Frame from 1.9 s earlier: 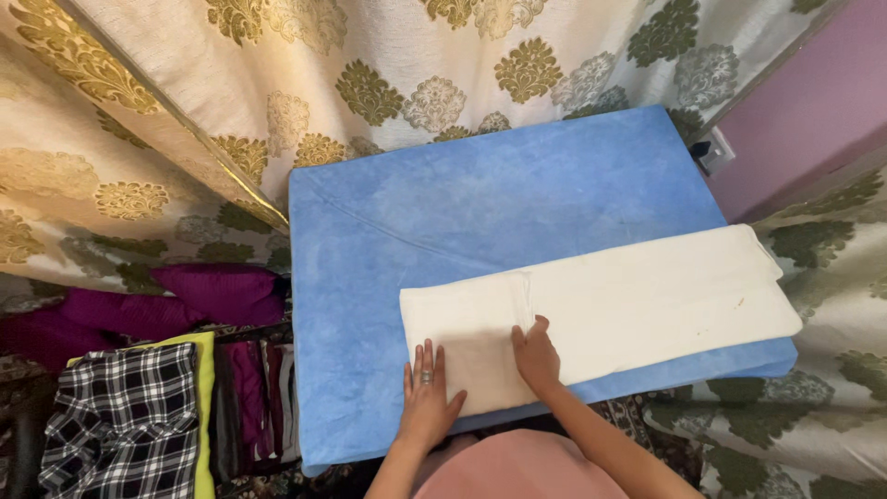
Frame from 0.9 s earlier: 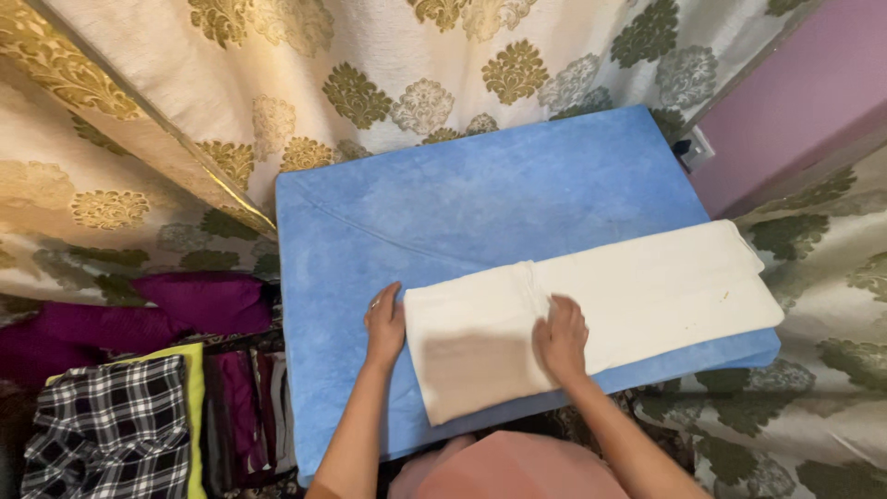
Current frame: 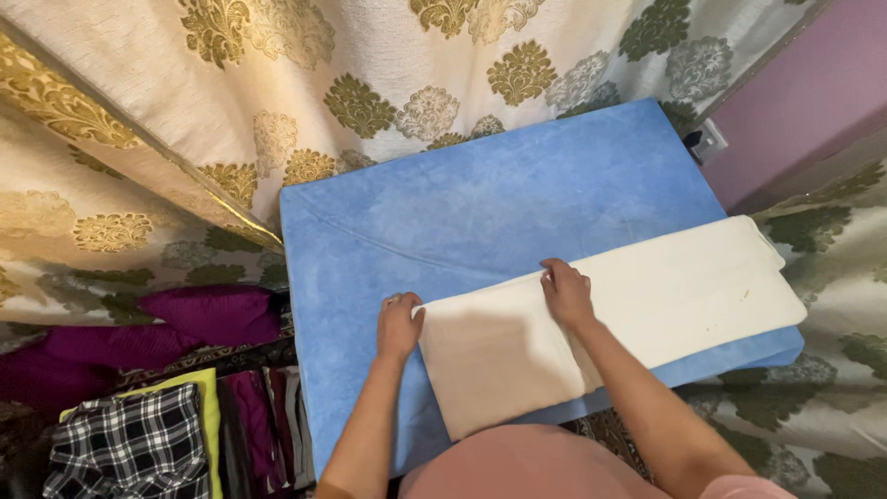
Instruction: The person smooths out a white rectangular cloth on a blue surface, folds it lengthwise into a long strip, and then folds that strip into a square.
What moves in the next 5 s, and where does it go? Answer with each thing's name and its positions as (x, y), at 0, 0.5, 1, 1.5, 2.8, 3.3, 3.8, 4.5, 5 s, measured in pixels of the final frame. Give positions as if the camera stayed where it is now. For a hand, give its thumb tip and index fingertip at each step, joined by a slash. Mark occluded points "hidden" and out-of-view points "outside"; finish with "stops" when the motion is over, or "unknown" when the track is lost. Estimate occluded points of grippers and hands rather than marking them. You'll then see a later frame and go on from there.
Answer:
white cloth: (604, 319) (601, 314) (605, 316) (598, 315) (553, 333) stops
left hand: (428, 310)/(424, 310) (489, 342)/(483, 308) (470, 366)/(461, 333) (452, 383)/(423, 361) (442, 414)/(429, 420) (446, 414)/(432, 418) (446, 414)/(432, 418) (445, 415)/(433, 419) (449, 415)/(428, 413)
right hand: (539, 283)/(539, 269) (515, 323)/(518, 294) (600, 331)/(604, 310) (781, 313)/(792, 310) (596, 350)/(583, 349) (590, 335)/(594, 300) (599, 315)/(599, 317) (565, 321)/(563, 291) (677, 322)/(690, 301)

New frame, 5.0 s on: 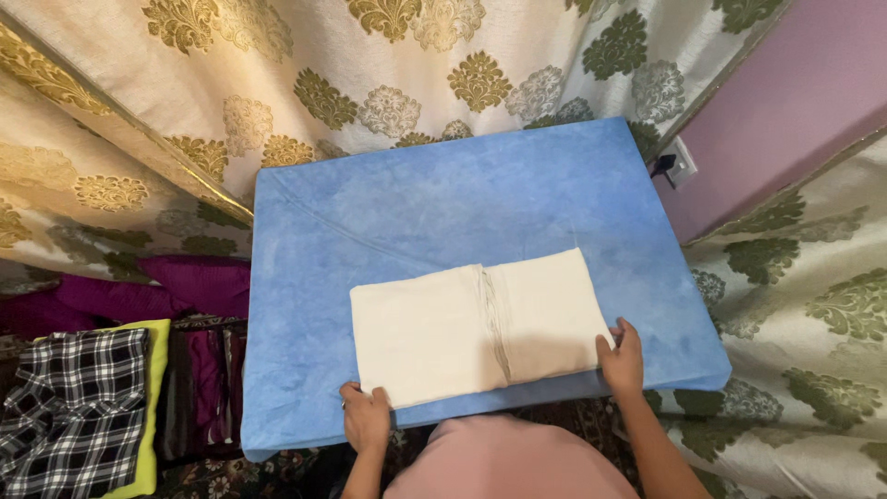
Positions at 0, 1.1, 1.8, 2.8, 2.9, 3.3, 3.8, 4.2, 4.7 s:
left hand: (372, 392)/(356, 389) (456, 292)/(458, 261) (462, 294)/(456, 287) (450, 273)/(445, 264) (457, 261)/(445, 256) (425, 311)/(413, 282) (474, 299)/(466, 286) (505, 300)/(483, 297) (507, 266)/(494, 271)
right hand: (602, 333)/(622, 316) (502, 380)/(506, 367) (488, 376)/(503, 378) (460, 390)/(468, 394) (486, 395)/(483, 395) (447, 340)/(447, 313) (534, 372)/(543, 365) (541, 360)/(554, 368) (532, 368)/(542, 369)

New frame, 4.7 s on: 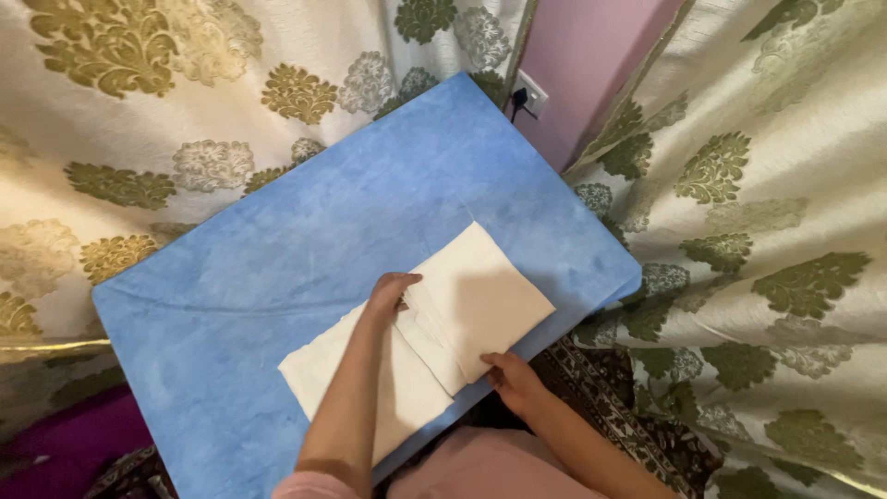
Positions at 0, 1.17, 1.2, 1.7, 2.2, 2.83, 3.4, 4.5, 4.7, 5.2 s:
white cloth: (423, 337) (407, 349) (407, 348) (407, 340) (405, 348) (403, 356) (350, 380) (355, 383) (310, 385) (345, 377)
left hand: (419, 271)/(409, 282) (363, 302)/(375, 297) (366, 300)/(377, 292) (377, 292)/(377, 287) (409, 317)/(398, 288) (432, 336)/(406, 312) (373, 403)/(366, 381) (325, 377)/(305, 380) (343, 389)/(321, 370) (377, 447)/(345, 456)
right hand: (485, 355)/(494, 349) (467, 393)/(458, 398) (470, 393)/(459, 398) (457, 393)/(424, 375) (461, 366)/(429, 346) (489, 302)/(502, 274) (343, 421)/(327, 374) (466, 316)/(459, 297) (484, 318)/(473, 302) (414, 344)/(406, 317)

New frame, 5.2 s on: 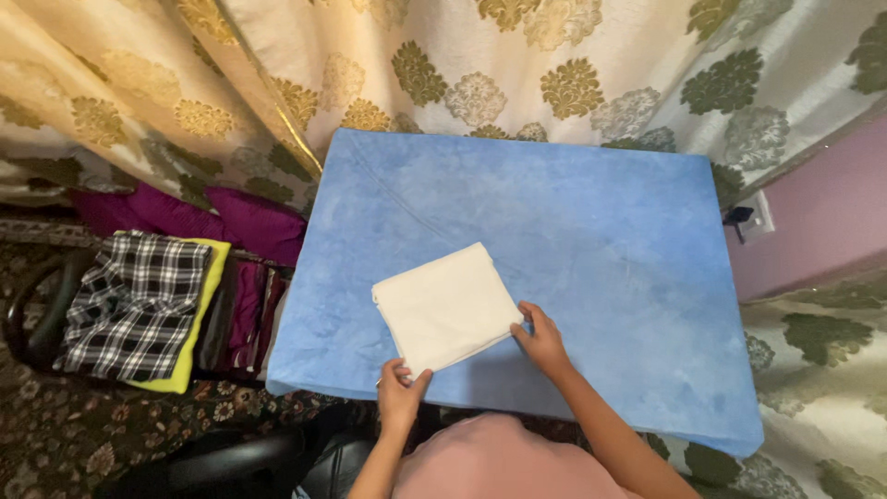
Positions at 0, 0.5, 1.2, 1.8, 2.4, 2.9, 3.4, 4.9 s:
white cloth: (446, 308) (447, 315) (449, 320) (450, 317) (442, 312) (447, 317) (468, 344) (452, 334)
left hand: (428, 375)/(403, 361) (408, 385)/(408, 387) (395, 299)/(382, 305) (390, 303)/(378, 302) (418, 306)/(399, 284) (421, 370)/(378, 359) (397, 304)/(396, 307) (438, 329)/(430, 295)
right hand: (513, 326)/(521, 303) (510, 335)/(517, 325) (484, 274)/(497, 266) (485, 276)/(502, 263) (460, 289)/(464, 261) (497, 329)/(516, 307) (520, 293)/(515, 296) (487, 313)/(480, 299)

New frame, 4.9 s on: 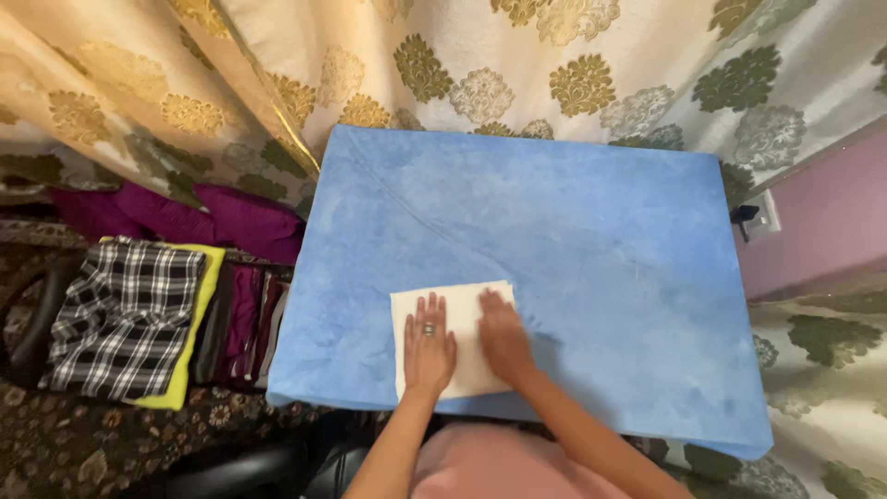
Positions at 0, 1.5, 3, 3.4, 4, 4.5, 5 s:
white cloth: (457, 340) (454, 345) (466, 305) stops
left hand: (443, 334)/(434, 299) (395, 323)/(362, 306) (404, 283)/(393, 275) (415, 275)/(401, 278) (434, 281)/(427, 254) (452, 294)/(430, 264) (444, 319)/(426, 287)
right hand: (493, 317)/(485, 303) (507, 307)/(530, 278) (538, 339)/(536, 331) (550, 336)/(550, 328) (527, 282)/(520, 264) (476, 286)/(483, 255) (503, 306)/(522, 279)

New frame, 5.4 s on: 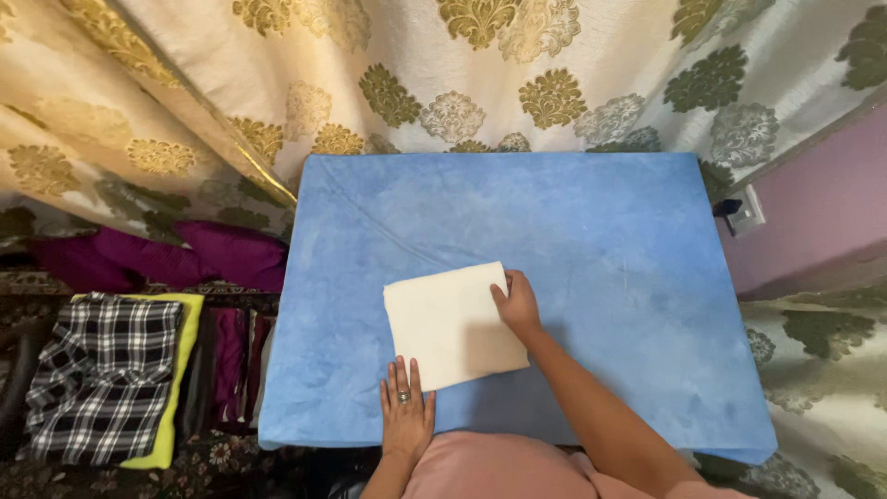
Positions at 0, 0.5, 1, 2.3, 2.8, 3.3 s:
white cloth: (455, 326) (457, 323) (454, 324) (299, 379) (200, 420) (73, 389)
left hand: (432, 392)/(412, 360) (431, 396)/(415, 364) (411, 367)/(399, 362) (230, 458)/(241, 458) outside outside
right hand: (495, 284)/(505, 272) (498, 283)/(517, 278) (514, 345)/(522, 343) (363, 314)/(357, 316) (246, 338)/(241, 340) (103, 294)/(113, 298)

